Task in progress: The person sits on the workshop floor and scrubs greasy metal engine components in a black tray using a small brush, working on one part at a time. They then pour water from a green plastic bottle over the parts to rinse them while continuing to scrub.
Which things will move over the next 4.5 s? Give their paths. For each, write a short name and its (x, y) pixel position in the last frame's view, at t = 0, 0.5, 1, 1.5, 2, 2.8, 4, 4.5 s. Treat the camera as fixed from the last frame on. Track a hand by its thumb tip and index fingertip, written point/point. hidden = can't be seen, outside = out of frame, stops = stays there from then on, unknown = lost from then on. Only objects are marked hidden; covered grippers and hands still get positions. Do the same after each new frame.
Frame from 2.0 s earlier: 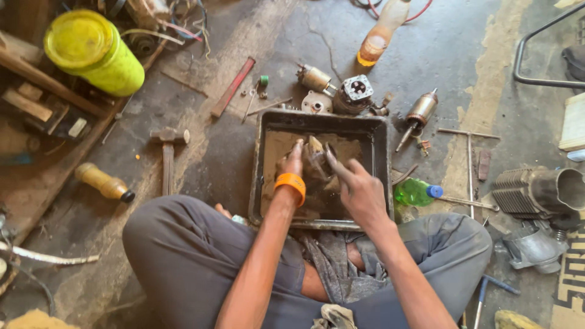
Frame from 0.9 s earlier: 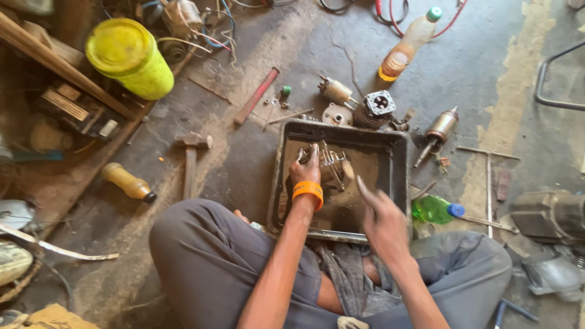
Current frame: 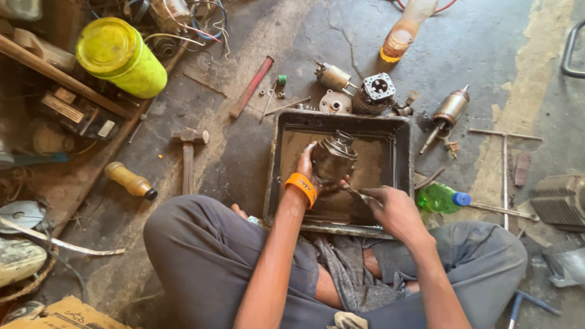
metal starter motor housing: (333, 160) (323, 143) (308, 145) (313, 153) (310, 154) (321, 153) (325, 150) (335, 148)
small white toothbrush: (364, 196) (353, 194) (357, 182) (346, 161) (346, 163) (359, 186) (346, 190) (363, 203)
left hand: (314, 140)/(338, 150) (304, 126)/(287, 137) (309, 148)/(310, 126) (320, 136)/(311, 126) (311, 132)/(309, 128) (316, 127)/(313, 126) (317, 126)/(314, 126) (339, 130)/(323, 121)
right hand: (368, 203)/(366, 194) (357, 201)/(356, 192) (354, 190)/(351, 183) (343, 167)/(339, 150) (344, 176)/(340, 162) (358, 197)/(356, 182) (350, 196)/(348, 176) (364, 229)/(373, 198)

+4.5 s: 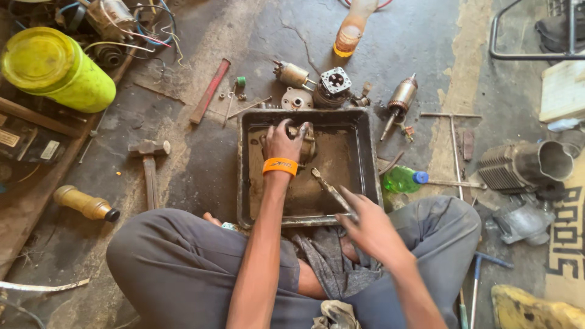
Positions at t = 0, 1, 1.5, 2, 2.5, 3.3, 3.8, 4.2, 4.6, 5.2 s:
metal starter motor housing: (302, 144) (272, 151) (306, 161) (317, 167) (325, 163) (331, 148) (344, 146) (344, 145) (341, 145) (334, 147)
green plastic bottle with blue cap: (403, 180) (393, 183) (438, 110) (410, 101) (365, 120) (424, 100) (416, 90) (426, 90) (423, 97) (433, 96)
left hand: (304, 126)/(287, 120) (282, 158)/(277, 141) (286, 136)/(299, 141) (294, 145)/(301, 143) (296, 143)/(320, 139) (311, 134)/(327, 134) (335, 148)/(337, 139) (331, 138)/(309, 144) (325, 136)/(305, 142) (325, 137)/(325, 147)
right hand: (339, 219)/(343, 188) (399, 178)/(384, 175) (409, 123)/(420, 110) (390, 116)/(403, 101) (375, 124)/(364, 118) (410, 112)/(416, 91) (404, 97)/(410, 80) (411, 102)/(422, 82) (411, 103)/(420, 84) (423, 103)/(439, 80)

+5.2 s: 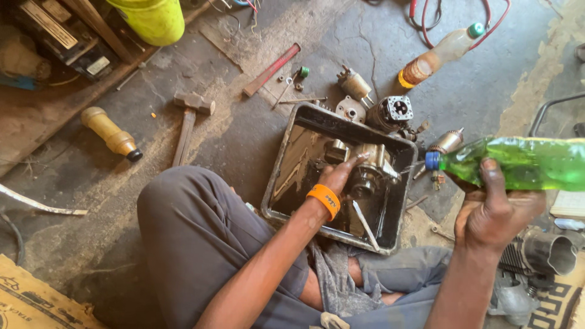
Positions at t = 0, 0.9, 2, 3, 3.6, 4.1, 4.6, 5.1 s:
metal starter motor housing: (364, 167) (365, 164) (375, 169) (373, 172) (380, 173) (366, 158) (363, 152) (368, 148)
green plastic bottle with blue cap: (516, 164) (520, 166) (500, 156) (497, 156) (476, 135) (524, 159) (513, 158) (533, 135)
left hand: (361, 155)/(353, 164) (372, 172)/(354, 155) (371, 198)/(365, 143) (380, 183)/(362, 148) (370, 163)/(357, 156) (357, 145)/(369, 151) (349, 143)/(350, 150) (374, 167)/(343, 128)
right hand: (487, 164)/(511, 149) (498, 164)/(522, 151) (468, 148)/(486, 137) (462, 155)/(478, 143) (466, 139)/(464, 126) (490, 160)/(503, 148) (478, 153)/(499, 140) (502, 129)/(520, 117)

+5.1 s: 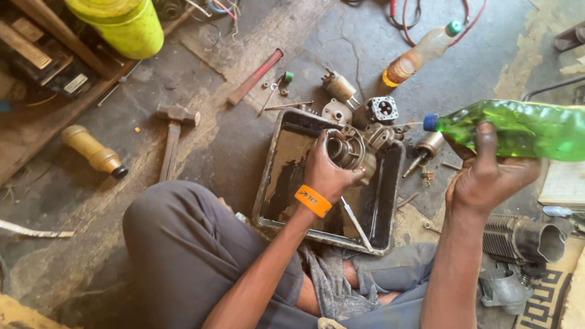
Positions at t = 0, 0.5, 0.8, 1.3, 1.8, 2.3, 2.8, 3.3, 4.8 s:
metal starter motor housing: (356, 149) (357, 154) (345, 148) (344, 148) (359, 158) (364, 168) (364, 169) (364, 171) (357, 169)
green plastic bottle with blue cap: (514, 130) (468, 141) (457, 148) (470, 155) (518, 160) (513, 158) (520, 147) (514, 156) (498, 170)
left hand: (364, 168)/(331, 131) (353, 159)/(340, 140) (355, 161)/(335, 129) (321, 136)/(326, 130) (370, 185)/(351, 127) (365, 198)/(358, 140) (365, 199)/(357, 141) (363, 200)/(355, 142) (344, 152)/(341, 159)
right hand: (483, 125)/(500, 113) (458, 142)/(459, 133) (455, 153)/(449, 141) (467, 162)/(459, 150) (483, 161)/(506, 145) (479, 153)/(503, 140) (491, 153)/(510, 141) (486, 153)/(501, 141) (475, 165)/(493, 153)

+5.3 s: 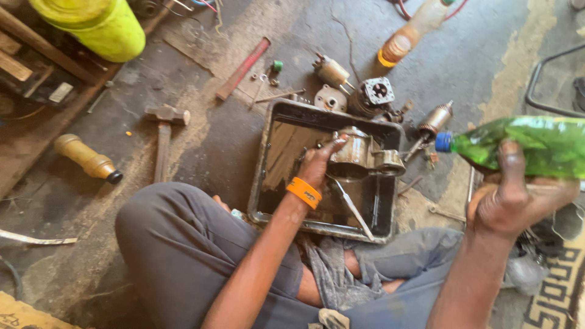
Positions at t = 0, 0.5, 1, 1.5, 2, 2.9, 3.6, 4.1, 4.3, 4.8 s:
metal starter motor housing: (356, 155) (372, 161) (364, 177) (343, 179) (342, 187) (316, 159) (317, 160) (320, 153) (322, 149) (317, 147)
green plastic bottle with blue cap: (521, 147) (498, 134) (465, 153) (516, 162) (503, 153) (481, 165) (459, 168) (433, 160) (433, 161) (445, 172)
left hand: (341, 140)/(339, 144) (349, 155)/(355, 139) (351, 160)/(358, 153) (336, 155)/(348, 155) (323, 157)/(338, 160) (301, 143)/(312, 139) (299, 143)/(313, 145) (295, 140)/(319, 134) (294, 138)/(329, 135) (296, 137)/(317, 130)
right hand: (506, 146)/(521, 137) (492, 139)/(492, 125) (460, 160)/(456, 145) (483, 163)/(494, 152) (462, 156)/(476, 146) (448, 164)/(461, 153) (431, 167)/(447, 159) (429, 164)/(419, 155) (428, 166)/(422, 155) (417, 170)/(432, 162)

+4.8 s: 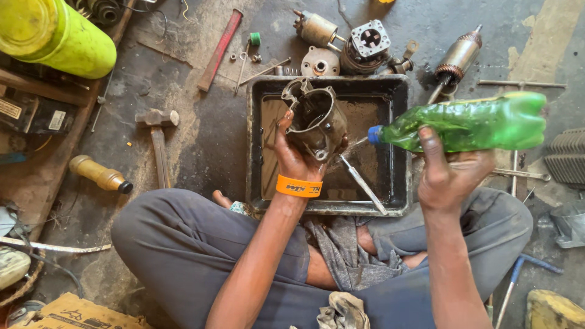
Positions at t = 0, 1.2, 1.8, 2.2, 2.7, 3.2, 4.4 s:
metal starter motor housing: (314, 121) (374, 145) (374, 142) (374, 142) (376, 149) (355, 127) (353, 122)
green plastic bottle with blue cap: (464, 124) (514, 132) (511, 125) (499, 121) (501, 113) (481, 128) (500, 141)
left hand: (286, 115)/(311, 101) (345, 114)/(378, 118) (345, 112)/(384, 121) (344, 117)/(377, 120) (360, 144)/(365, 138) (349, 147)/(336, 118) (352, 137)/(322, 100)
right hand: (427, 128)/(447, 114) (474, 124)/(526, 102) (477, 122)/(541, 111) (468, 111)/(519, 94) (498, 117)/(493, 98) (498, 136)/(479, 120) (502, 124)/(526, 98)

